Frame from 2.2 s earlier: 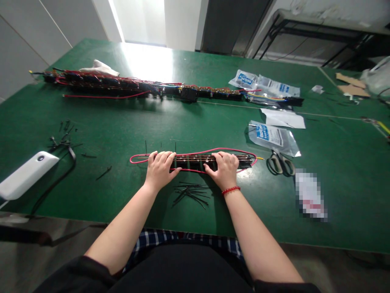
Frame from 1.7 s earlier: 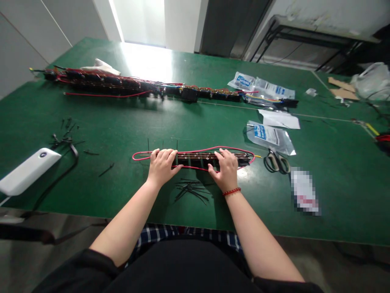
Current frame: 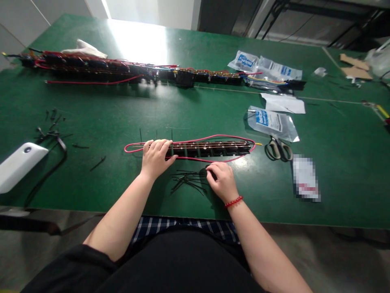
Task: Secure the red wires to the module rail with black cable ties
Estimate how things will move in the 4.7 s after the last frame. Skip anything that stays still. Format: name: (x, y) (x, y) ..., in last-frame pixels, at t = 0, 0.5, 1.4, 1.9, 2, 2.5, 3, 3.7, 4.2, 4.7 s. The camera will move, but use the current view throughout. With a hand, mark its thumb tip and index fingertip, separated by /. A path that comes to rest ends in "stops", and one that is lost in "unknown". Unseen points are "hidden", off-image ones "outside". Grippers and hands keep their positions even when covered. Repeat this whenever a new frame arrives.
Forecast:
black cable tie: hidden hidden hidden hidden hidden hidden (180, 169) (200, 162) (199, 161) (204, 161)
right hand: (209, 171)/(206, 171) (209, 171)/(207, 171) (209, 171)/(207, 171) (209, 171)/(207, 171) (209, 171)/(207, 171) (180, 172)/(179, 168) (180, 167)/(178, 169) (202, 162)/(200, 161) (201, 162)/(200, 161) (205, 161)/(203, 161)

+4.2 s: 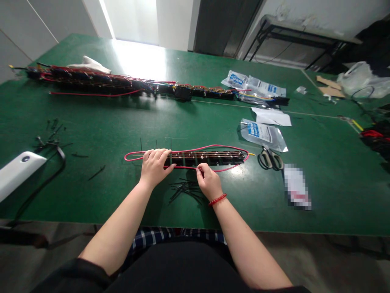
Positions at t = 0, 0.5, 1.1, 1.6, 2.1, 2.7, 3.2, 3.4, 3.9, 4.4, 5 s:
short black module rail with red wire: (191, 160) (193, 152) (195, 144) (196, 130) stops
black cable tie: (197, 170) (201, 170) (202, 167) (201, 157) (204, 124) (202, 124) (197, 124) (192, 128) (191, 131) (193, 129) (194, 130)
right hand: (198, 171)/(197, 170) (202, 170)/(200, 170) (204, 167)/(202, 169) (203, 158)/(202, 160) (208, 120)/(208, 122) (205, 119)/(204, 123) (200, 122)/(202, 125) (196, 124)/(198, 126) (194, 124)/(196, 126) (196, 122)/(197, 125) (197, 122)/(198, 126)

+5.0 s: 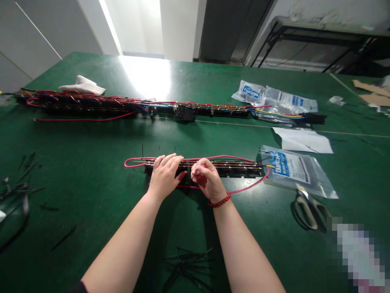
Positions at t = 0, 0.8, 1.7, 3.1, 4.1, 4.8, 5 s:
short black module rail with red wire: (198, 168) (190, 166) (191, 165) (188, 172) stops
black cable tie: (194, 176) (189, 179) (195, 166) (180, 172) (181, 170) (180, 168) (182, 164)
left hand: (184, 169)/(184, 158) (178, 166)/(177, 159) (179, 165)/(177, 159) (177, 171)/(179, 166) (177, 172)/(183, 158) (177, 163)/(182, 157) (175, 164)/(182, 158)
right hand: (197, 166)/(199, 168) (194, 165)/(196, 168) (202, 161)/(202, 161) (183, 172)/(181, 175) (183, 171)/(181, 171) (183, 169)/(182, 170) (186, 168)/(183, 168)

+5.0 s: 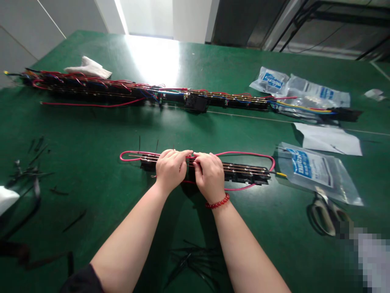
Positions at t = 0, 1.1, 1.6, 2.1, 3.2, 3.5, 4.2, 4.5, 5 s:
black cable tie: (191, 160) (191, 161) (191, 160) (192, 161) (200, 162) (199, 162) (191, 167) stops
left hand: (184, 159)/(191, 153) (185, 159)/(189, 155) (188, 162)/(188, 160) (190, 164)/(188, 160) (193, 168)/(192, 158) (194, 168)/(192, 159) (189, 167)/(191, 156) stops
right hand: (195, 163)/(192, 164) (194, 164)/(192, 164) (196, 163)/(193, 162) (194, 163)/(193, 163) (207, 160)/(205, 162) (205, 161)/(203, 161) (192, 170)/(192, 173) stops

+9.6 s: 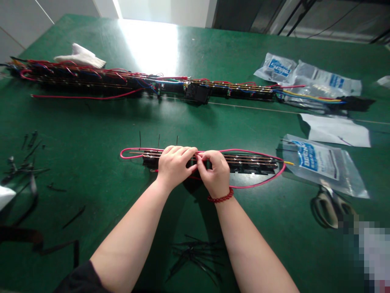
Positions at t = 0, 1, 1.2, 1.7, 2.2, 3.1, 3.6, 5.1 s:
right hand: (200, 157)/(200, 162) (199, 156)/(200, 162) (199, 156)/(200, 162) (199, 157)/(200, 161) (199, 156)/(199, 159) (199, 157)/(195, 155) stops

